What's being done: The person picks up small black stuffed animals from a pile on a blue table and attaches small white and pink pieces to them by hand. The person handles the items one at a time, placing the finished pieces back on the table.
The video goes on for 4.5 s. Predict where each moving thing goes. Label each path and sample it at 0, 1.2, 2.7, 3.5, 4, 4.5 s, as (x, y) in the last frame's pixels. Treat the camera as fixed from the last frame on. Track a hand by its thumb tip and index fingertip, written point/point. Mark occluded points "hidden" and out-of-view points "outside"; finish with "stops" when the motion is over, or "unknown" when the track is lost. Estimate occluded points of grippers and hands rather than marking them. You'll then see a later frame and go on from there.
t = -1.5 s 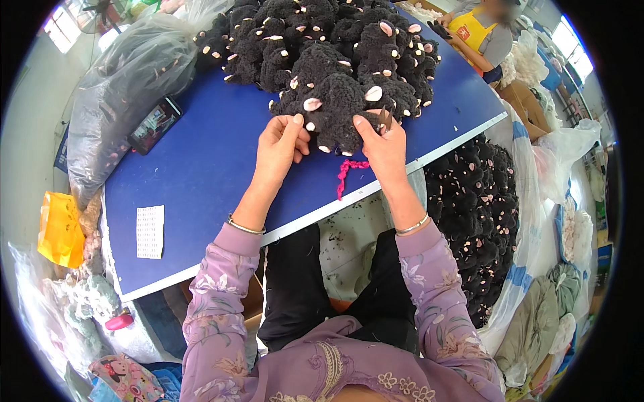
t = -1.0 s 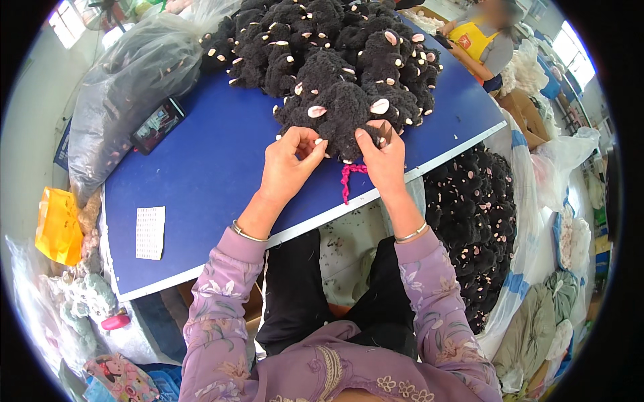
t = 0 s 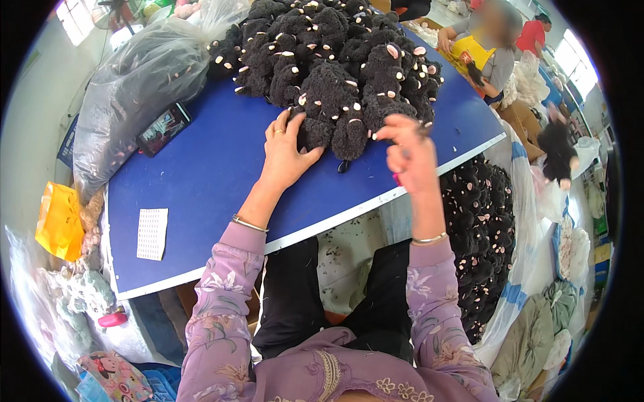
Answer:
thread snips with pink cord: (421, 134) (364, 158) (347, 164) (337, 175) (360, 150) (360, 152)
black plush animal: (314, 131) (330, 135) (302, 130) (297, 136) (295, 133) (307, 137)
left hand: (315, 148)/(301, 117) (310, 135)/(308, 137) (325, 140)/(322, 132) (309, 131)/(309, 129) (308, 127)/(305, 124) (325, 139)/(319, 135)
right hand: (403, 125)/(389, 121) (345, 158)/(348, 145) (329, 160)/(334, 153) (317, 173)/(325, 173) (335, 150)/(339, 148) (337, 153)/(343, 148)

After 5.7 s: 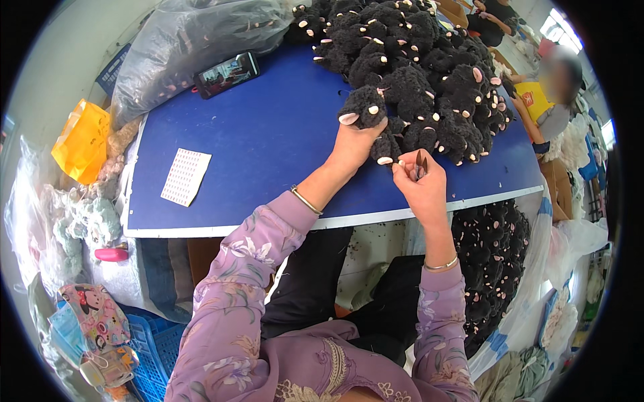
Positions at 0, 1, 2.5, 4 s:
thread snips with pink cord: (420, 167) (448, 153) (438, 161) (447, 157)
black plush animal: (372, 121) (393, 133) (583, 191) hidden
black plush animal: (421, 137) hidden (421, 139) (391, 141)
left hand: (387, 122)/(382, 110) (388, 117)/(391, 117) (386, 124)/(390, 122) (375, 125)/(390, 127)
right hand: (395, 167)/(399, 165) (422, 145)/(423, 149) (421, 152)/(437, 144) (433, 148)/(423, 145)

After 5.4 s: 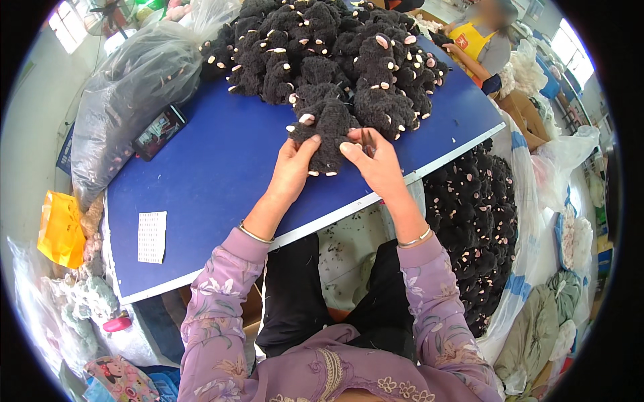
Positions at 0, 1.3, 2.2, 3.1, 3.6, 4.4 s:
thread snips with pink cord: (366, 144) (375, 136) (349, 156) (403, 118) (362, 144) (369, 137)
black plush animal: (325, 136) (347, 135) (305, 121) (491, 136) hidden hidden
black plush animal: (384, 111) (384, 111) (384, 111) (366, 112) (314, 133) (307, 136)
left hand: (316, 139)/(318, 126) (328, 142)/(322, 141) (310, 132)/(317, 142) (324, 141)/(329, 142) (317, 136)/(323, 130) (281, 122)/(295, 117)
right hand: (344, 146)/(348, 140) (351, 139)/(349, 133) (323, 159)/(332, 150) (383, 120)/(394, 111) (342, 149)/(349, 143) (346, 137)/(351, 149)

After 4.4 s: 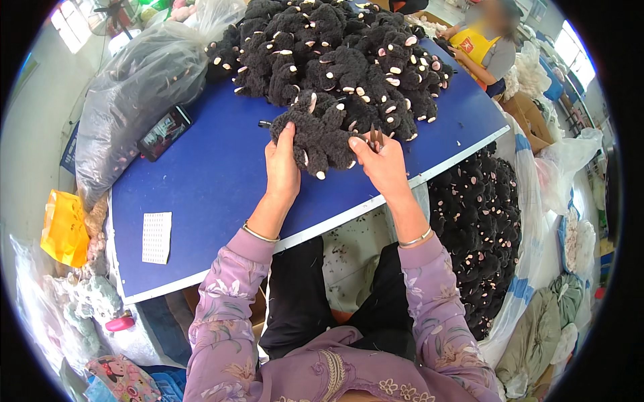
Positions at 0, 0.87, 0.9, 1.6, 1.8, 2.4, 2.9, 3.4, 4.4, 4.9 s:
thread snips with pink cord: (375, 140) (371, 149) (371, 148) (369, 163) (363, 165) (362, 170) (358, 155) (388, 147) (387, 143) (392, 141)
black plush animal: (314, 139) (313, 136) (313, 136) (313, 135) (313, 136) (315, 134) (319, 133) (346, 165) (343, 153) (348, 147)
left hand: (288, 124)/(301, 120) (285, 124)/(301, 123) (286, 124)/(301, 124) (289, 126)/(304, 125) (289, 123)/(308, 126) (309, 127)/(318, 131) (316, 129)/(319, 126) (343, 152)/(350, 145) (341, 151)/(344, 142) (333, 136)/(331, 137)
right hand: (352, 139)/(357, 152) (347, 149)/(353, 136) (347, 147)/(354, 135) (346, 159)/(351, 147) (343, 160)/(349, 149) (336, 167)/(348, 159) (340, 152)/(340, 173) (365, 149)/(366, 150) (369, 145)/(364, 149) (366, 142)/(370, 146)

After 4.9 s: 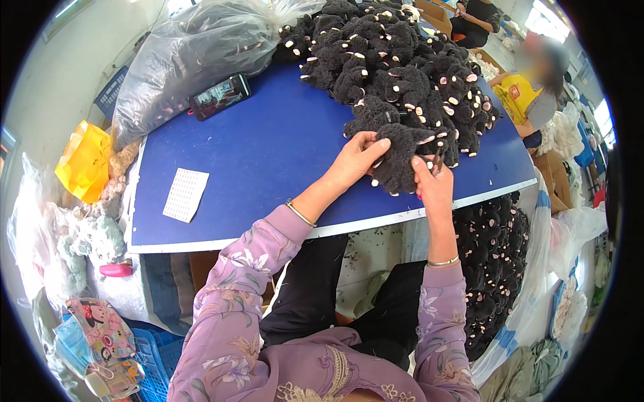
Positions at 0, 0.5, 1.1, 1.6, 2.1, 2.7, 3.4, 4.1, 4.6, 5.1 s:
thread snips with pink cord: (437, 164) (437, 164) (530, 190) (436, 153) (444, 154) (416, 167) (408, 166) (401, 177) (385, 176) (393, 174)
black plush animal: (399, 158) (405, 152) (565, 159) hidden hidden hidden hidden hidden hidden hidden
black plush animal: (419, 121) (419, 121) (419, 121) (417, 134) (425, 122) (373, 130) (370, 129) (356, 126) stops
left hand: (389, 145)/(383, 145) (390, 158)/(384, 163) (374, 133)/(378, 140) (385, 145)/(385, 152) (395, 155)/(392, 151) (376, 134)/(382, 134) (381, 140)/(386, 133) (361, 130)/(367, 135) (368, 135)/(371, 132) (371, 134)/(367, 129)
right hand: (414, 158)/(416, 163) (417, 157)/(415, 159) (543, 176)/(534, 156) (419, 152)/(432, 139) (430, 145)/(430, 149) (395, 160)/(391, 157) (388, 162)/(398, 153) (380, 168)/(391, 163) (370, 171)/(376, 164) (373, 170)/(385, 176)

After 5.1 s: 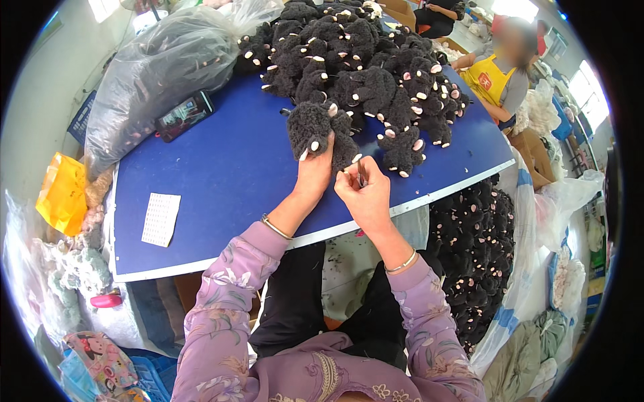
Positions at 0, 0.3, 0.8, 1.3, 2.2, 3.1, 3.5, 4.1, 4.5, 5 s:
thread snips with pink cord: (360, 176) (414, 152) (399, 158) (409, 153) (409, 154) (394, 161) (483, 159) (409, 150) (409, 154) (419, 150)
black plush animal: (322, 133) (334, 140) (358, 158) (356, 154) (337, 143) (356, 153) (499, 113) hidden hidden hidden
black plush animal: (401, 149) (401, 149) (401, 149) (401, 149) (401, 149) (401, 149) (401, 149) (392, 146) (351, 151) (364, 153)
left hand: (334, 138)/(331, 132) (351, 149)/(350, 140) (355, 150)/(358, 142) (337, 133)/(344, 139) (331, 132)/(338, 133) (339, 138)/(347, 137) (316, 126)/(323, 133) (350, 157)/(354, 159) (349, 154)/(351, 143) (353, 157)/(356, 146)
right hand: (339, 174)/(352, 179) (391, 145)/(391, 146) (382, 157)/(382, 150) (390, 148)/(389, 150) (393, 148)/(387, 149) (372, 160)/(371, 159) (479, 141)/(473, 133) (395, 155)/(406, 150) (386, 153)/(388, 152) (404, 140)/(393, 147)

